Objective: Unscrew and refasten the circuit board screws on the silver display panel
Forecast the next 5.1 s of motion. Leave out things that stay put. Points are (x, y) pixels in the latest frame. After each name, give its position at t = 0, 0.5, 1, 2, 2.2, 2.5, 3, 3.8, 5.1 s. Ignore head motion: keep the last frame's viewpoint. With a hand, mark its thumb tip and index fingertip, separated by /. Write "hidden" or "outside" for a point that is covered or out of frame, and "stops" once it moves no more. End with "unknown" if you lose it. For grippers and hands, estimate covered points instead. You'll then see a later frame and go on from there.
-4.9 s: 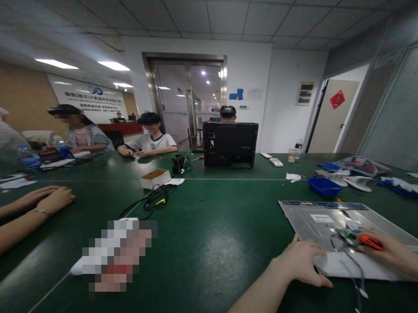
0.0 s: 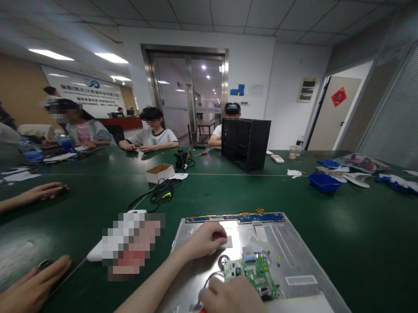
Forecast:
orange-handled screwdriver: (203, 310) (232, 288) (233, 261) (277, 246) (275, 244) (270, 242) (229, 233) (283, 297) (287, 281)
left hand: (224, 242)/(225, 244) (217, 261)/(221, 256) (216, 247)/(220, 249) (218, 244)/(222, 241) (217, 244)/(221, 241) (216, 242)/(220, 239) (217, 244)/(222, 246) (218, 241)/(221, 243) (225, 258)/(225, 252)
right hand: outside/(208, 303) (230, 299)/(230, 288) (233, 268)/(232, 263) (276, 266)/(267, 250) (273, 255)/(272, 255) (269, 245)/(267, 250) (229, 242)/(228, 244) (273, 290)/(263, 277) (275, 296)/(264, 267)

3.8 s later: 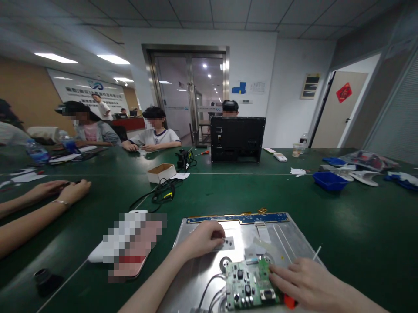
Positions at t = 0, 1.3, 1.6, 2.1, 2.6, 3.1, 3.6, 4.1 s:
orange-handled screwdriver: (289, 301) (293, 284) (289, 277) (288, 274) (292, 232) (263, 224) (258, 219) (246, 211)
green circuit board: (251, 283) (250, 281) (251, 281) (253, 282) (253, 281) (252, 268) stops
left hand: (221, 242)/(223, 244) (227, 260)/(228, 254) (234, 298)/(233, 266) (230, 309)/(230, 267) (230, 309)/(230, 266) (222, 225)/(217, 233) (221, 218)/(218, 226) (220, 219)/(217, 228)
right hand: (278, 294)/(267, 280) (280, 300)/(269, 269) (277, 289)/(266, 260) (276, 284)/(265, 259) (275, 235)/(267, 233) (259, 207)/(253, 230) (256, 204)/(250, 224) (246, 194)/(239, 218)

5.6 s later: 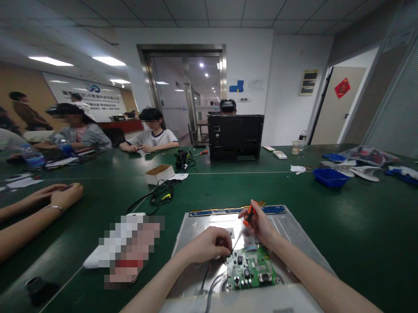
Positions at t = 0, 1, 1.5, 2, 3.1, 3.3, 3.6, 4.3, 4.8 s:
orange-handled screwdriver: (249, 217) (248, 217) (248, 217) (247, 217) (248, 216) (248, 216) (247, 216) (252, 201) (240, 211)
right hand: (248, 197)/(241, 216) (246, 199)/(240, 217) (246, 198)/(241, 217) (246, 199)/(240, 217) (246, 198)/(241, 216) (247, 198)/(241, 216) (246, 197)/(242, 215) (241, 200)/(244, 201) (236, 218)/(243, 197)

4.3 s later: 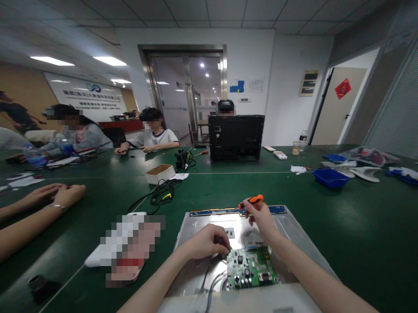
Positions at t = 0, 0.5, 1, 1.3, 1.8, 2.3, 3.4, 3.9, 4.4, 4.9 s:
orange-handled screwdriver: (253, 201) (240, 210) (238, 220) (236, 220) (233, 219) (231, 219) (232, 219) stops
right hand: (241, 200)/(245, 201) (236, 217)/(243, 197) (235, 228)/(237, 203) (234, 227)/(234, 203) (233, 232)/(233, 202) (230, 230)/(231, 205) (230, 233)/(231, 205) (234, 230)/(234, 203) stops

